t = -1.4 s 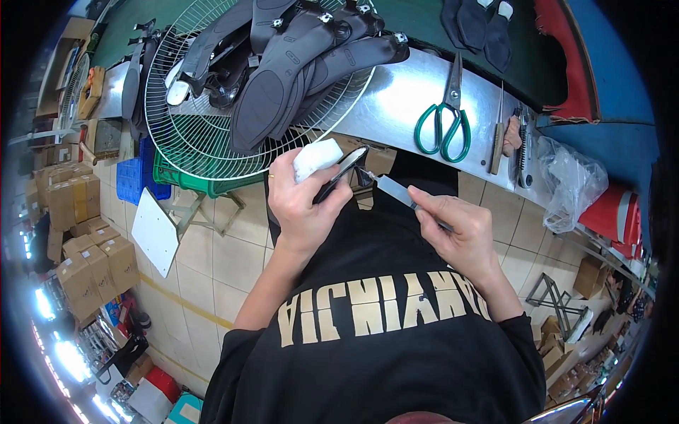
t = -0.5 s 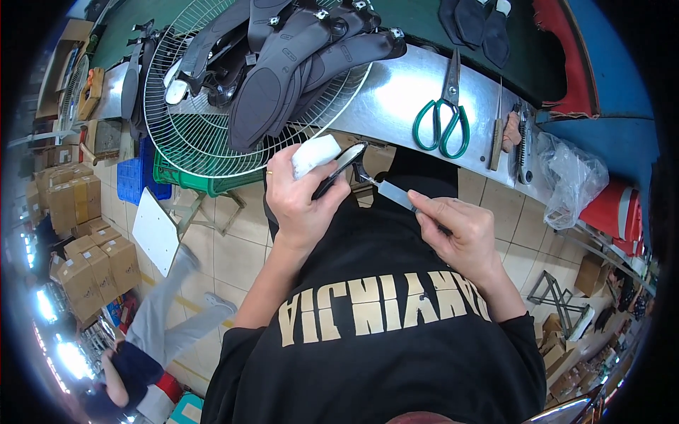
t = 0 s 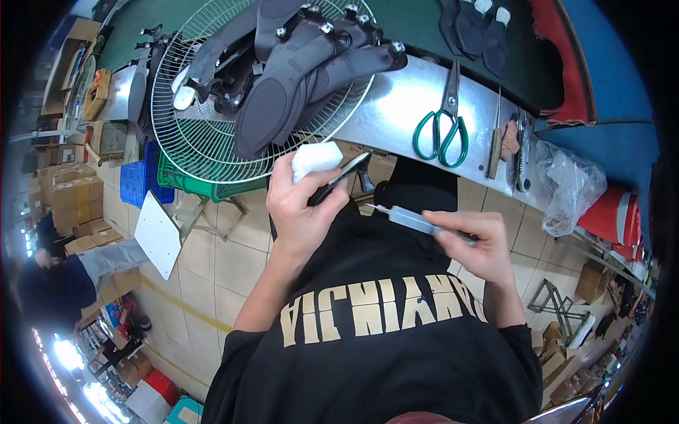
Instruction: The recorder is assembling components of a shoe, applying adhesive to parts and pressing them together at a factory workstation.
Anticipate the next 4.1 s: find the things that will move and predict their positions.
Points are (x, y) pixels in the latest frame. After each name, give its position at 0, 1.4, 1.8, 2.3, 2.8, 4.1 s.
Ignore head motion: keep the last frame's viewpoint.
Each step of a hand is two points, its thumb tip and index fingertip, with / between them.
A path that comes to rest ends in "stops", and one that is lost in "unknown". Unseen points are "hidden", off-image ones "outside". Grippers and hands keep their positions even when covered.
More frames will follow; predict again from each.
black heeled shoe sole: (337, 179) (339, 142) (331, 153) (351, 173) (350, 175) (302, 146)
glue syringe: (417, 223) (453, 103) (447, 115) (446, 126) stops
white sponge block: (316, 160) (429, 62) (427, 67) stops
left hand: (338, 184)/(330, 171) (334, 166)/(333, 124) (325, 177)/(326, 136) (349, 183)/(359, 154) (349, 183)/(357, 156) (221, 113)/(249, 69)
right hand: (441, 238)/(431, 215) (468, 119)/(466, 104) (455, 123)/(456, 103) (384, 200)/(372, 153) (425, 206)/(425, 147) (370, 200)/(353, 168)

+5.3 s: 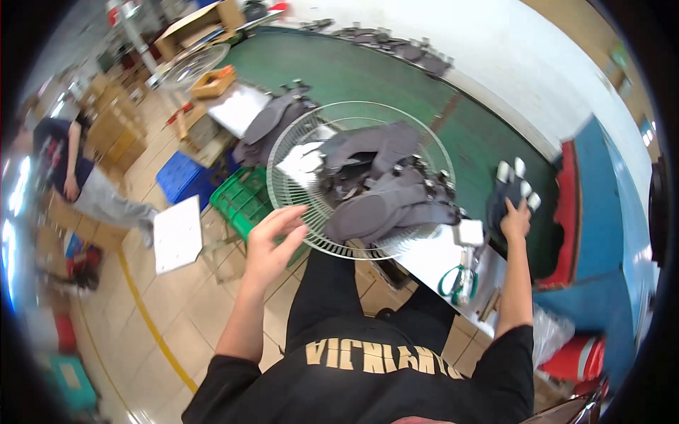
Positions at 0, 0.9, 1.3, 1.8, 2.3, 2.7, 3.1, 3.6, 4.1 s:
black heeled shoe sole: (355, 141) (344, 142) (335, 134) (392, 224) (427, 258) (364, 268) (358, 293) (364, 300) (376, 301)
left hand: (304, 230)/(304, 209) (323, 169)/(320, 149) (321, 135)/(316, 130) (337, 175)/(348, 180) (409, 212)/(420, 213) (388, 252)/(398, 247) (376, 282)/(380, 290) (380, 293)/(384, 302) (378, 304)/(394, 300)
right hand: (511, 218)/(509, 200) (500, 253)/(508, 236) (502, 262)/(505, 253) (529, 301)/(510, 300) (420, 279)/(425, 258) (410, 277)/(410, 270) (398, 298)/(398, 284) (399, 305)/(400, 294) (404, 309)/(404, 300)

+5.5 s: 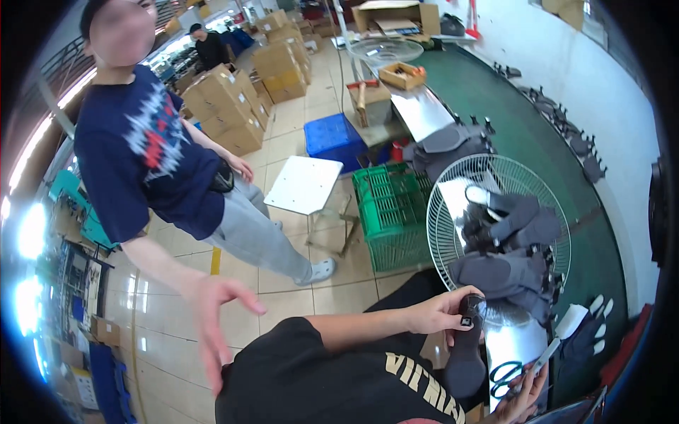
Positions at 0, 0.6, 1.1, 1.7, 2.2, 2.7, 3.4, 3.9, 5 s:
black heeled shoe sole: (466, 344) (507, 307) (523, 336) (515, 331) (496, 243) (510, 249) (498, 249) (494, 245) (485, 237)
glue syringe: (542, 361) (562, 334) (584, 342) (594, 319) (526, 314) (505, 326) (506, 323) (499, 321) (488, 317)
white sponge block: (571, 321) (593, 291) (615, 301) (624, 273) (521, 263) (500, 282) (497, 273) (494, 270) (487, 262)
left hand: (470, 327)/(483, 304) (492, 279)/(501, 244) (480, 321)/(512, 319) (478, 338)/(498, 333) (482, 244)/(487, 262) (490, 253)/(494, 269) (487, 255)/(480, 274) (484, 252)/(476, 272) (474, 236)/(476, 262)
right hand: (531, 373)/(538, 363) (552, 346)/(562, 334) (577, 347)/(584, 338) (584, 329)/(597, 317) (517, 335)/(537, 315) (499, 346)/(514, 322) (504, 345)/(514, 327) (499, 342)/(506, 325) (484, 342)/(496, 323)

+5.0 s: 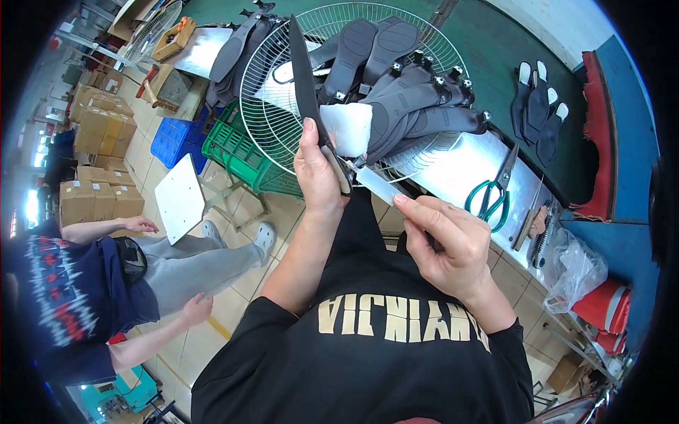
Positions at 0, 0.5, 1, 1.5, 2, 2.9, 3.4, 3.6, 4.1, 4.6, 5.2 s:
black heeled shoe sole: (314, 111) (318, 117) (338, 114) (356, 119) (363, 116) (364, 127) (371, 127) (373, 126) (356, 115) (383, 104) (319, 83)
glue syringe: (389, 195) (386, 206) (389, 213) (400, 211) (404, 204) (405, 205) (416, 201) (420, 199) (448, 198) (456, 184) (522, 188)
white sponge block: (347, 129) (352, 132) (364, 141) (375, 156) (379, 154) (381, 157) (386, 158) (388, 157) (374, 148) (399, 147) (516, 138)
left hand: (300, 122)/(330, 143) (303, 120)/(326, 148) (315, 121)/(325, 154) (336, 124)/(338, 157) (342, 118)/(341, 155) (349, 122)/(351, 156) (355, 124)/(364, 150) (357, 121)/(369, 145) (338, 117)/(347, 146) (361, 112)/(372, 143) (297, 101)/(319, 141)
right hand: (413, 222)/(405, 197) (410, 232)/(399, 207) (421, 232)/(404, 213) (439, 228)/(416, 209) (444, 220)/(421, 204) (445, 218)/(424, 202) (459, 215)/(434, 200) (461, 214)/(437, 199) (477, 212)/(461, 196) (468, 199)/(459, 181) (520, 202)/(529, 189)

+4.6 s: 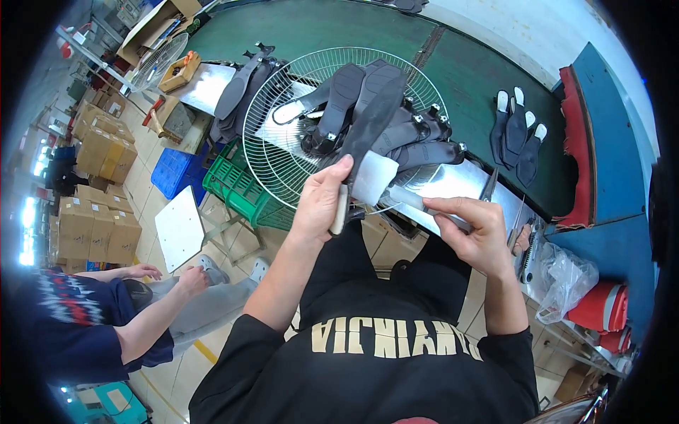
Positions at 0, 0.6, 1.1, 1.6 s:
black heeled shoe sole: (362, 143) (308, 126) (320, 138) (336, 138)
glue syringe: (422, 205) (496, 206) (493, 221) (493, 221)
white sponge block: (373, 178) (489, 161) (500, 179) (500, 179)
left hand: (344, 151)/(354, 177) (291, 143)/(310, 177) (307, 139)/(328, 174) (320, 146)/(348, 176)
right hand: (441, 219)/(431, 204) (499, 220)/(506, 207) (465, 217)/(479, 187) (351, 242)/(358, 188)

